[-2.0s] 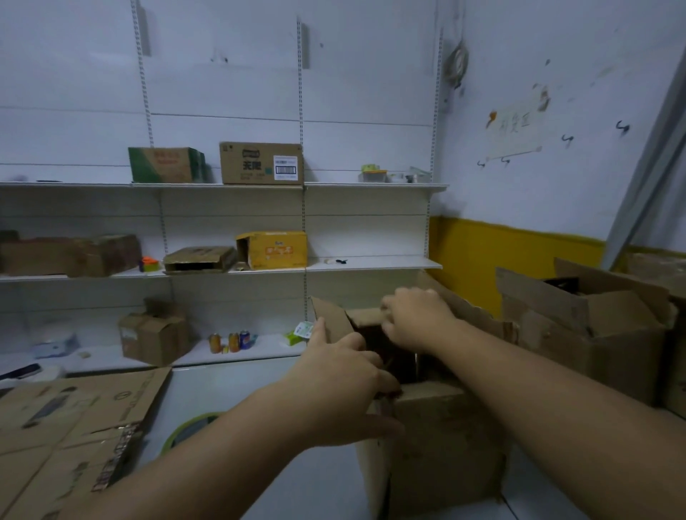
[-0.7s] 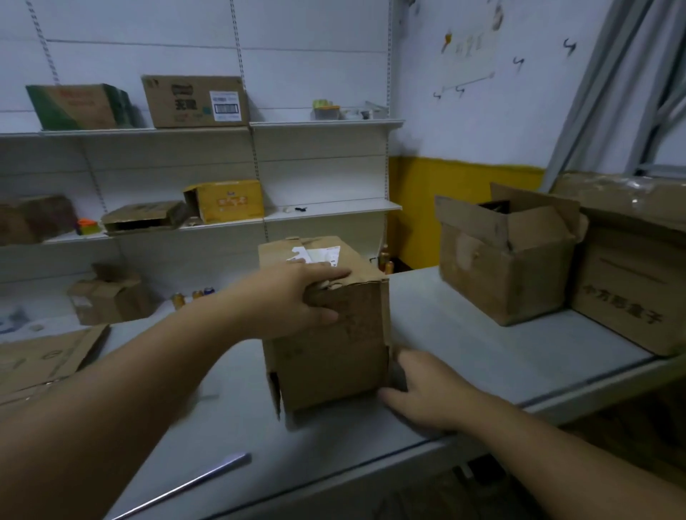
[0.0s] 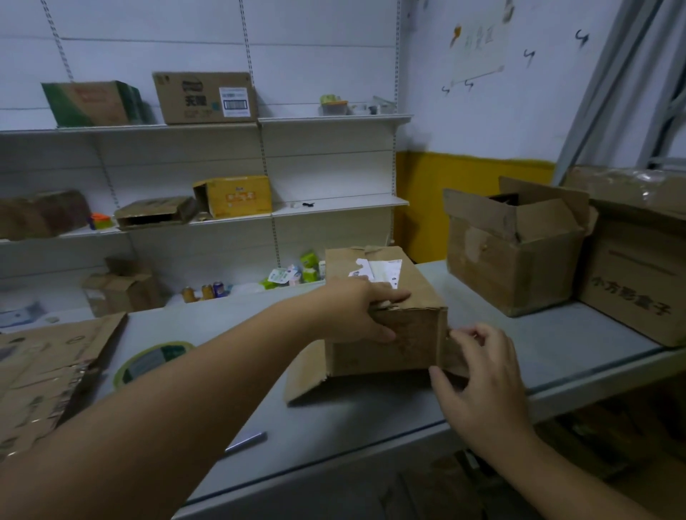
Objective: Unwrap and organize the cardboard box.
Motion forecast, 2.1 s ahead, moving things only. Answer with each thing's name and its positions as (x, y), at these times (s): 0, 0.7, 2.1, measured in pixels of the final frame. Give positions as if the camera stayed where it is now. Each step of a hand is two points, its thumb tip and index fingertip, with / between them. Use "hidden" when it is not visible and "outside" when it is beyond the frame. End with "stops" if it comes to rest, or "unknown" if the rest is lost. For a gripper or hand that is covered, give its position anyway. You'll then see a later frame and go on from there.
cardboard box with white label: (381, 316) (345, 331) (310, 314)
left hand: (393, 329)/(410, 284) (354, 364)/(374, 317) (176, 383)/(182, 350)
right hand: (432, 363)/(447, 336) (437, 357)/(414, 339) (237, 318)/(229, 323)

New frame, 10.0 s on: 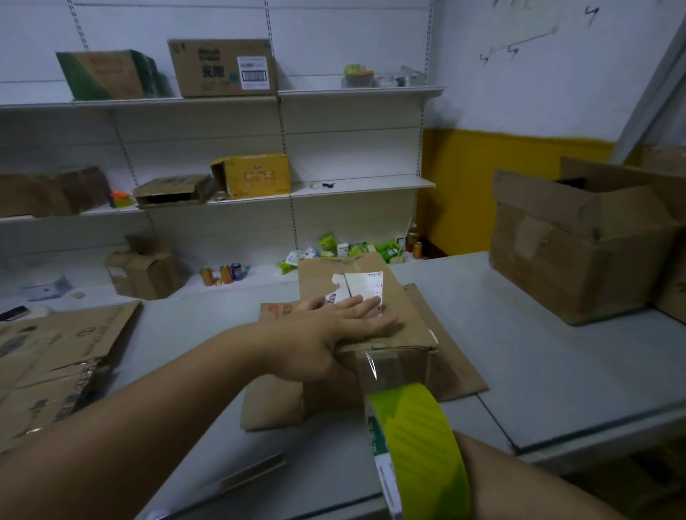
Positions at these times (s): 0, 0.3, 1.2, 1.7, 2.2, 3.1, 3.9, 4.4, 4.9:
yellow-green tape roll: hidden (397, 448) (402, 424) (407, 434) (407, 434) (409, 429) (405, 435) (400, 435) (393, 434)
slim metal utility knife: (218, 488) (218, 488) (218, 488) (218, 488) (285, 445) (411, 365) (411, 368) (422, 366) (432, 369)
left hand: (357, 374)/(401, 314) (359, 361)/(400, 314) (379, 345)/(389, 305) (368, 343)/(381, 301) (303, 316)/(295, 321) (417, 410)/(403, 395) (408, 427)/(410, 392) (407, 438)/(413, 415) (409, 423)/(408, 418)

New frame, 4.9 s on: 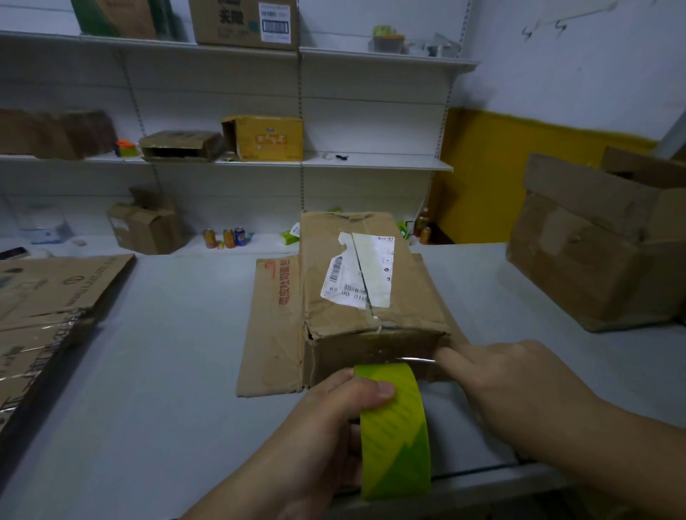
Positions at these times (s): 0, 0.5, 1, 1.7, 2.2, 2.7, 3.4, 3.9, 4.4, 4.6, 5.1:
cardboard box with white label: (370, 300) (370, 300) (370, 300) (363, 283) stops
yellow-green tape roll: (392, 431) (395, 437) (391, 445) (389, 443) (333, 478) outside outside outside (463, 481) (462, 488) outside
slim metal utility knife: (437, 362) (402, 355) (448, 372) hidden hidden (405, 407) (411, 409) stops
left hand: (415, 425)/(409, 414) (404, 420)/(410, 392) (402, 444)/(407, 401) (399, 458)/(414, 408) outside/(364, 429) outside/(320, 424) outside/(327, 425) (390, 519)/(384, 504) (324, 360)/(332, 354) (390, 346)/(374, 350) (409, 272)/(418, 290)
right hand: (471, 379)/(459, 374) (409, 367)/(409, 366) (446, 377)/(459, 386) (371, 313)/(358, 252) (397, 278)/(397, 267) (371, 407)/(370, 385) (371, 472)/(355, 464) (394, 494)/(360, 461) (461, 461)/(433, 438) (440, 483)/(410, 431) (441, 507)/(375, 460)

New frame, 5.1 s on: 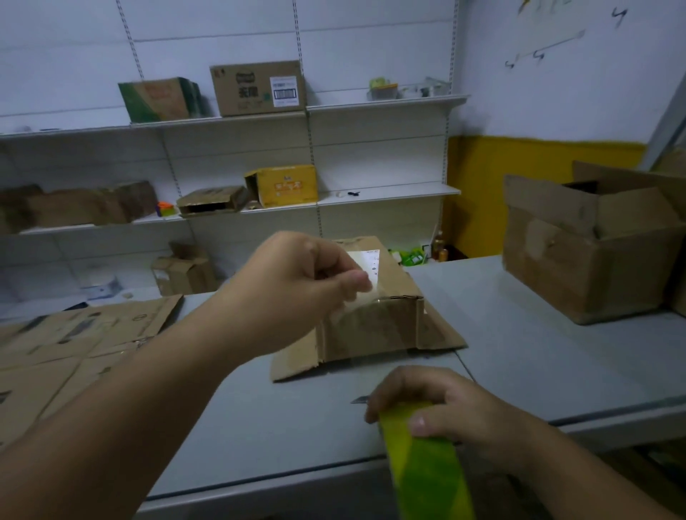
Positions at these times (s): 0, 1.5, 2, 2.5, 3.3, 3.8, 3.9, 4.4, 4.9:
cardboard box with white label: (367, 300) (367, 300) (367, 300) (367, 300) (314, 314) (315, 322) (308, 322) (302, 321) (294, 321)
yellow-green tape roll: (426, 466) (482, 289) (453, 308) (445, 310) (419, 338) (414, 331) (430, 335) (431, 338) (415, 342)
left hand: (371, 273)/(376, 284) (295, 296)/(307, 302) (308, 311)/(320, 316) (301, 289)/(313, 286) (315, 332)/(312, 257) (354, 336)/(353, 317) (348, 333)/(347, 317) (340, 335)/(347, 306) (337, 325)/(339, 309)
right hand: (408, 430)/(367, 411) (435, 292)/(440, 298) (429, 318)/(411, 310) (428, 315)/(402, 311) (373, 341)/(381, 349) (376, 326)/(399, 350) (398, 339)/(421, 350) (402, 315)/(429, 321) (398, 300)/(415, 294)

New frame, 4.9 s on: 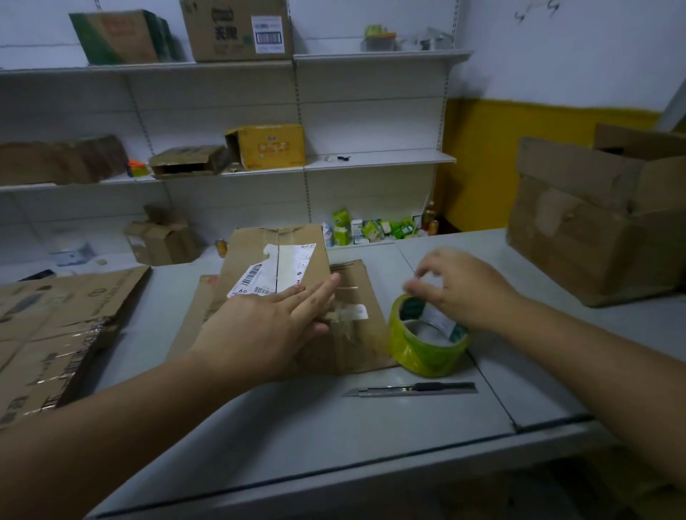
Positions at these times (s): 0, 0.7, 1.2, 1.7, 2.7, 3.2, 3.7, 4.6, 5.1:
cardboard box with white label: (275, 302) (271, 304) (269, 303) (270, 301) (272, 302) (278, 298) (265, 311) (291, 329) (266, 322)
yellow-green tape roll: (429, 336) (429, 336) (429, 336) (429, 336) (429, 336) (418, 327) (466, 307) (487, 302) (487, 302)
slim metal utility knife: (411, 389) (418, 370) (355, 349) (362, 344) (375, 336) (409, 323) (463, 300) (414, 282) (419, 283)
left hand: (327, 309)/(329, 288) (333, 310)/(349, 264) (332, 313)/(346, 266) (333, 314)/(348, 267) (325, 314)/(330, 256) (354, 312)/(345, 296) (303, 354)/(269, 270) (198, 312)/(228, 299) (314, 329)/(329, 281)
right hand: (397, 279)/(414, 271) (394, 359)/(406, 362) (349, 353)/(353, 357) (403, 371)/(401, 384) (353, 302)/(348, 317) (390, 333)/(421, 335) (444, 311)/(476, 315) (371, 250)/(369, 250) (396, 274)/(395, 299)

